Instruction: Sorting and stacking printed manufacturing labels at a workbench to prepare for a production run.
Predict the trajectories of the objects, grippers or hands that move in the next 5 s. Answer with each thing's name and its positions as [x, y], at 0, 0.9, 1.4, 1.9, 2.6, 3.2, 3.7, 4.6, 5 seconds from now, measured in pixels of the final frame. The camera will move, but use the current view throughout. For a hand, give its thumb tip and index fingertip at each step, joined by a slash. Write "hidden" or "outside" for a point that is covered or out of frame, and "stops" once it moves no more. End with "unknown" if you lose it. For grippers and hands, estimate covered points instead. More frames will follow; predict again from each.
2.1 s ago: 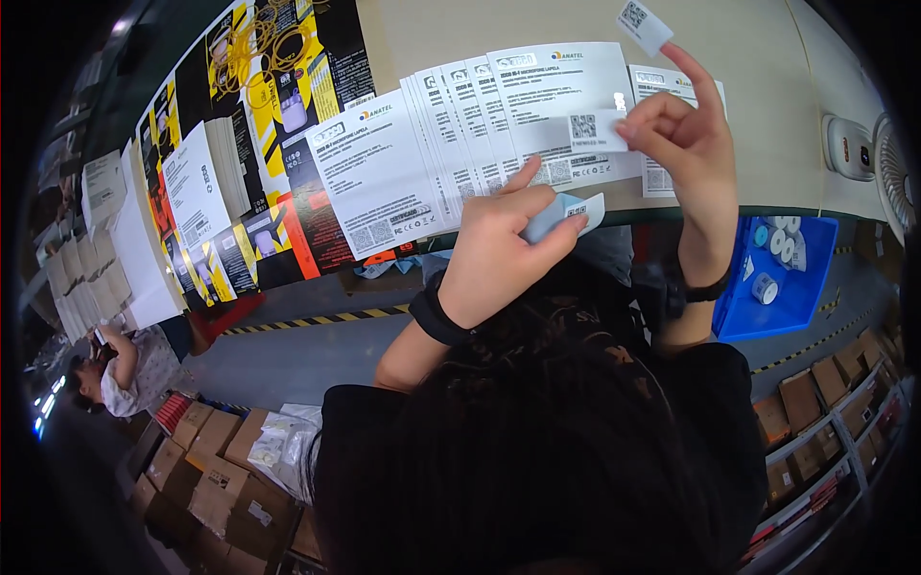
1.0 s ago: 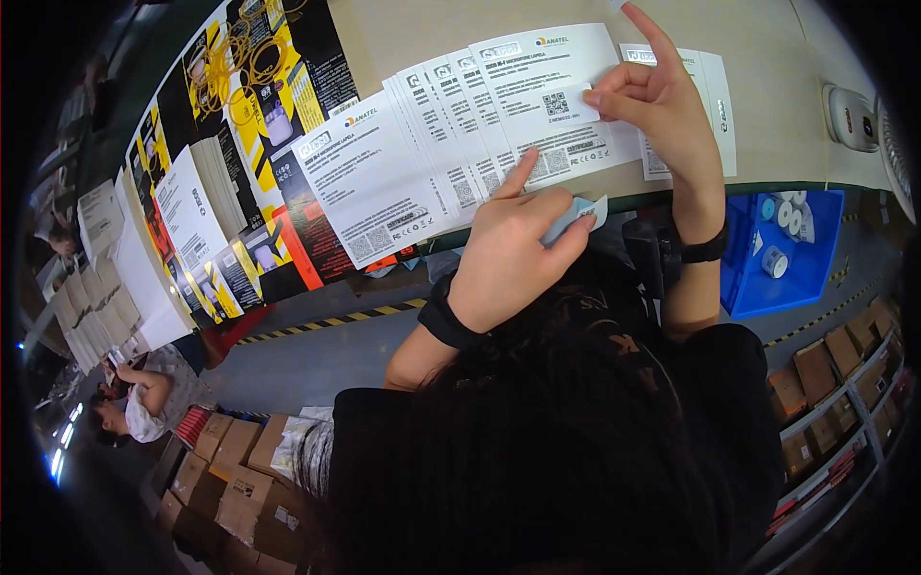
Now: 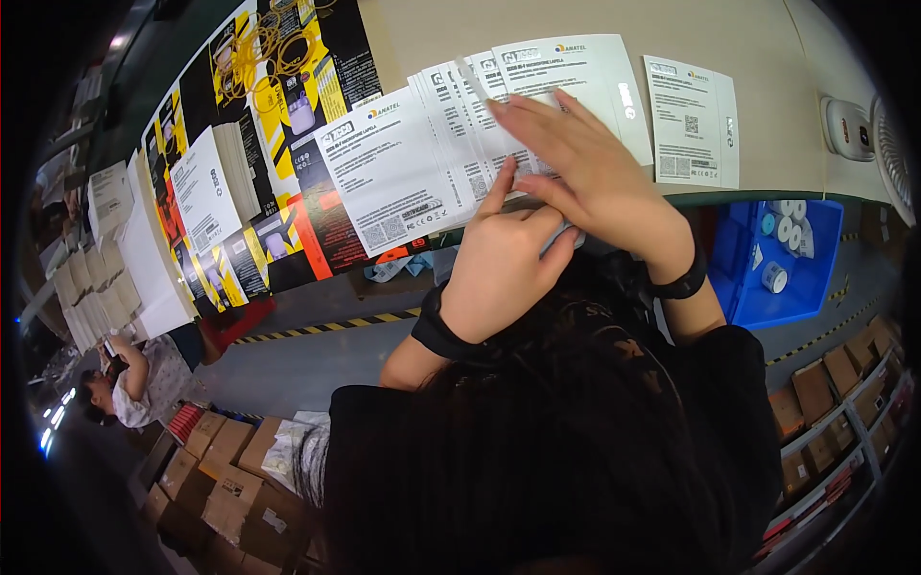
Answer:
blue sticker backing strip: [564, 239] [567, 234] [567, 232] [568, 233] [570, 233] [566, 245] [553, 232] [530, 227] [523, 235]
QR code sticker: [472, 79] [563, 119] [560, 119] [558, 120] [557, 116] hidden hidden hidden hidden
QR code sticker: hidden hidden hidden hidden hidden hidden [578, 224] [604, 54] [527, 110]
white printed label card: [573, 101] [646, 102] stops
white printed label card: [486, 89] [486, 89] [486, 89] [486, 89] [486, 89] [530, 117] [592, 85] stops
left hand: [575, 226]/[556, 232] [569, 231]/[546, 240] [568, 230]/[547, 238] [570, 233]/[547, 240] [575, 234]/[554, 234] [568, 242]/[548, 249] [552, 245]/[536, 235] [551, 239]/[538, 217] [544, 234]/[527, 163]
right hand: [538, 164]/[521, 88] [584, 109]/[583, 108] [580, 113]/[582, 113] [571, 113]/[580, 116] [576, 97]/[611, 98] [546, 183]/[526, 118] [586, 238]/[571, 196] [586, 200]/[615, 93] [553, 229]/[548, 130]

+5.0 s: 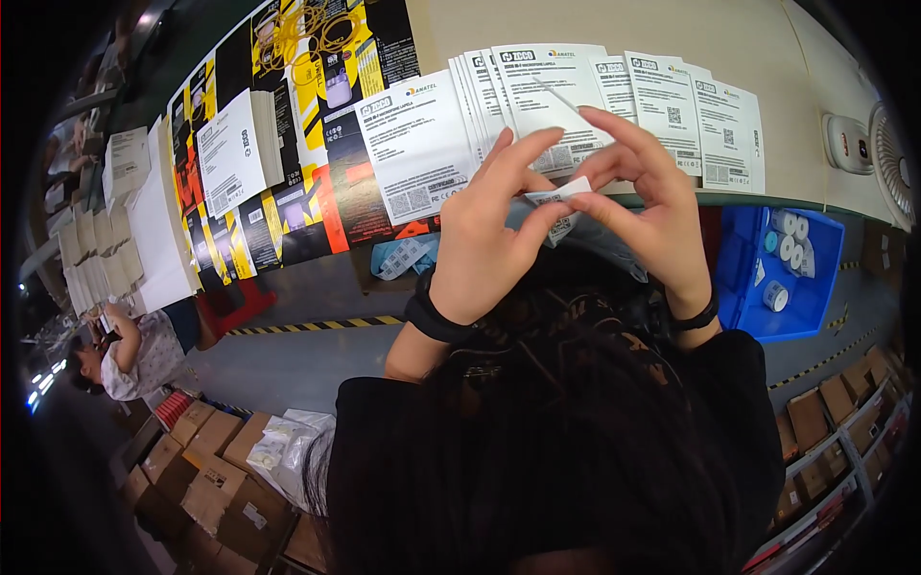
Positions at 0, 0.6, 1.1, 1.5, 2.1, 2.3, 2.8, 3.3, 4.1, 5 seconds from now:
blue sticker backing strip: [547, 210] [562, 220] [560, 218] [559, 218] [558, 218] [563, 233] stops
QR code sticker: [557, 95] [617, 33] [584, 53] [583, 54] [580, 35] [582, 49] [579, 63] [580, 121] [563, 118] [561, 115]
QR code sticker: [564, 191] [595, 111] [571, 116] [570, 116] [565, 117] [570, 113] hidden hidden hidden hidden
white printed label card: [550, 106] [550, 106] [550, 106] [550, 106] [550, 106] [551, 108] [601, 63] stops
left hand: [565, 213]/[555, 142] [585, 227]/[554, 219] [584, 221]/[553, 216] [582, 223]/[553, 216] [583, 224]/[554, 220] [577, 231]/[548, 234] [577, 235]/[552, 229] stops
right hand: [574, 207]/[576, 114] [616, 102]/[631, 45] [586, 108]/[594, 56] [584, 108]/[594, 58] [578, 95]/[595, 49] [582, 110]/[589, 59] [585, 162]/[577, 93] [594, 111]/[593, 106] [574, 104]/[572, 98] [574, 109]/[601, 97]

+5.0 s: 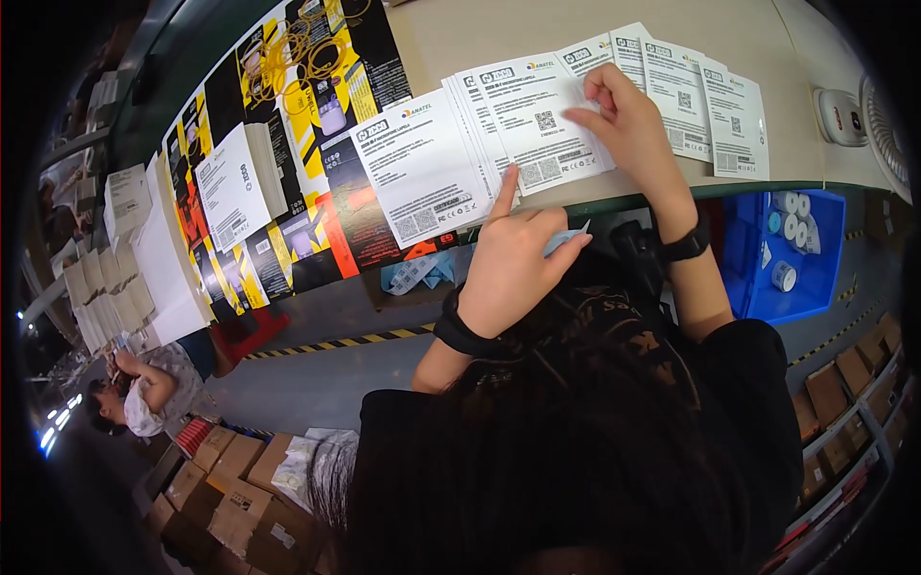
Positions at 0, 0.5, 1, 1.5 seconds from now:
blue sticker backing strip: [566, 239] [553, 243] [535, 228] [529, 228]
white printed label card: [534, 124] [543, 105] [595, 85] [595, 85]
left hand: [581, 238]/[556, 236] [567, 243]/[541, 242] [553, 232]/[533, 232] [555, 220]/[540, 204]
right hand: [568, 115]/[594, 100] [527, 194]/[499, 128] [586, 187]/[572, 136] [561, 202]/[560, 191]

